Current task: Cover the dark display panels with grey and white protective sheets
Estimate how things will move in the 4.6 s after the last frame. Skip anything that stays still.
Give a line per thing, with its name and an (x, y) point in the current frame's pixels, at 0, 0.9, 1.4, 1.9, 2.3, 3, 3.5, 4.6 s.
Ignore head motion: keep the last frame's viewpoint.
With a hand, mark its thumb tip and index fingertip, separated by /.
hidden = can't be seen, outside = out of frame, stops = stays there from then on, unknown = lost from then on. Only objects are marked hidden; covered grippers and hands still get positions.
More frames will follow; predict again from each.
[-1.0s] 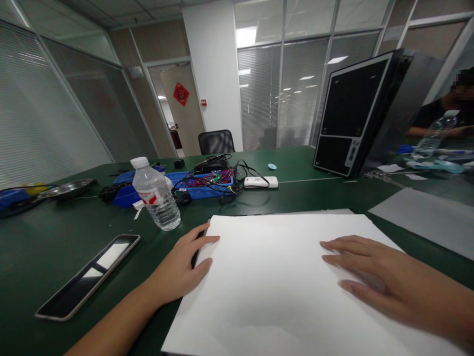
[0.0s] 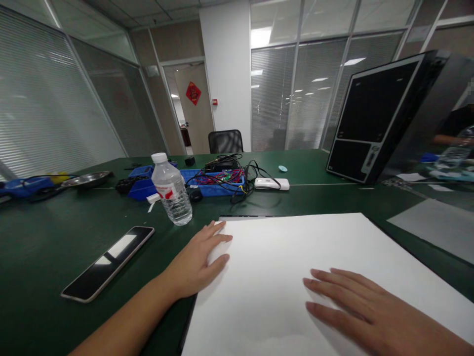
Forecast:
dark display panel: (188, 321) (301, 290) (314, 278) (316, 274) (302, 276) (310, 275) (211, 266) (305, 275)
white protective sheet: (304, 277) (297, 238) (302, 232) (301, 230) (293, 230) (299, 232) stops
translucent protective sheet: (444, 227) (444, 227) outside (473, 232) (466, 240) (342, 231) (316, 239) (320, 231)
left hand: (226, 255)/(231, 239) (222, 247)/(225, 234) (241, 299)/(254, 259) (232, 289)/(241, 238) (231, 287)/(238, 238) (232, 291)/(236, 237) (230, 290)/(234, 230) (230, 283)/(241, 243)
right hand: outside/(311, 312) (332, 294)/(326, 248) (420, 230)/(435, 219) unknown

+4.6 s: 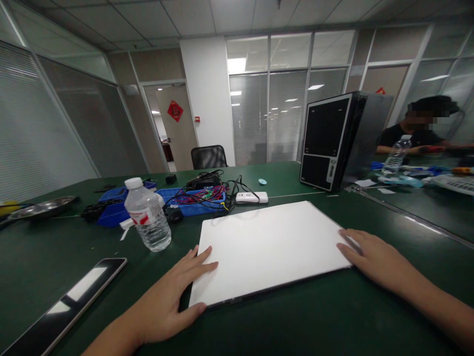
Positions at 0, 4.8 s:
left hand: (202, 309)/(215, 265) (185, 253)/(193, 256)

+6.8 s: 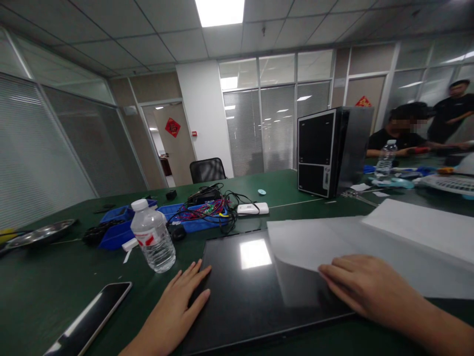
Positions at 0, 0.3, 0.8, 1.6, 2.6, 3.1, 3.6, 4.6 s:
dark display panel: (270, 282) (232, 293) (287, 325) (296, 330) (309, 331) stops
grey protective sheet: (359, 249) (312, 261) (278, 269) (277, 275) (283, 277) stops
white protective sheet: (433, 225) (433, 225) (433, 225) (433, 225) (437, 223) (442, 223) (381, 248) (327, 275)
right hand: (331, 282)/(322, 276) (341, 261)/(330, 252) (338, 270)/(328, 266) (339, 266)/(326, 254) (404, 234)/(417, 227) (412, 233)/(410, 235) (341, 272)/(337, 270) (347, 254)/(337, 248)

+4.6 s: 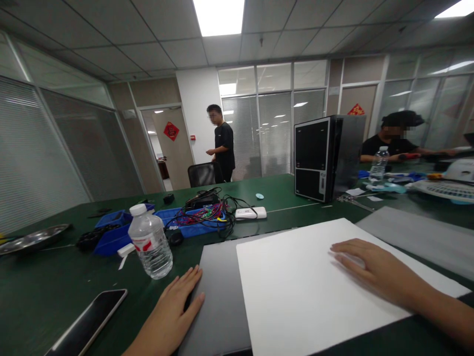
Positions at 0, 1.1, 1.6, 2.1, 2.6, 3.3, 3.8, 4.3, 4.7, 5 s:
white protective sheet: (322, 279) (280, 280) stops
translucent protective sheet: (422, 237) (422, 237) (422, 237) (420, 235) (417, 236) (351, 256) (314, 272) (286, 277) (282, 278) (281, 279)
right hand: (341, 258)/(332, 252) (339, 270)/(329, 266) (345, 258)/(334, 250) (390, 242)/(394, 237) (383, 236)/(378, 230) (348, 253)/(343, 247) (335, 258)/(328, 252) (337, 260)/(328, 251) (337, 264)/(328, 262) (334, 271)/(325, 269)

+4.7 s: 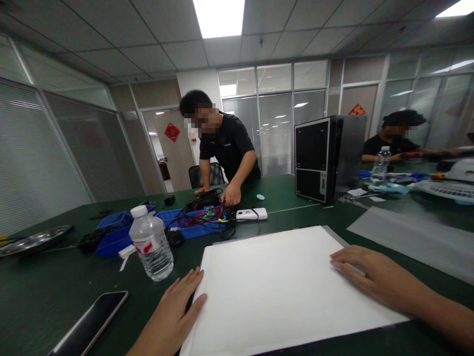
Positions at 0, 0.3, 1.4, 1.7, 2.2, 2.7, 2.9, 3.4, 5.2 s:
translucent protective sheet: (416, 240) (416, 240) (425, 241) (421, 250) (349, 270) (318, 276) (301, 279) (281, 284) (281, 283)
left hand: (201, 295)/(203, 273) (200, 298)/(203, 273) (199, 297)/(203, 274) (197, 297)/(202, 275) (199, 296)/(203, 274) (198, 297)/(202, 274) (198, 297)/(202, 275) (200, 299)/(201, 274) (194, 306)/(204, 275)
right hand: (339, 266)/(330, 264) (336, 273)/(326, 271) (384, 243)/(384, 245) (370, 241)/(369, 243) (344, 259)/(336, 254) (354, 248)/(351, 247) (355, 250)/(350, 249) (339, 264)/(334, 261) unknown

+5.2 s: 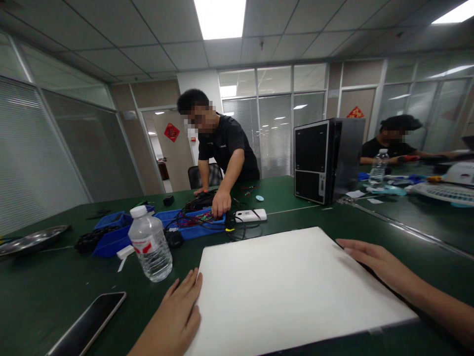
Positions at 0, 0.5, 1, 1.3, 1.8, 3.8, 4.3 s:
dark display panel: hidden (346, 331) (330, 314) (315, 291) (308, 279) hidden hidden
white protective sheet: (281, 284) (295, 270) (290, 273) (290, 264) (284, 259) hidden hidden
translucent protective sheet: (281, 284) (295, 270) (290, 273) (290, 264) (284, 259) hidden hidden
left hand: (194, 307)/(204, 276) (192, 307)/(206, 274) (185, 298)/(203, 274) (197, 299)/(206, 271) (198, 289)/(207, 271) (203, 282)/(206, 268) (202, 281)/(208, 270)

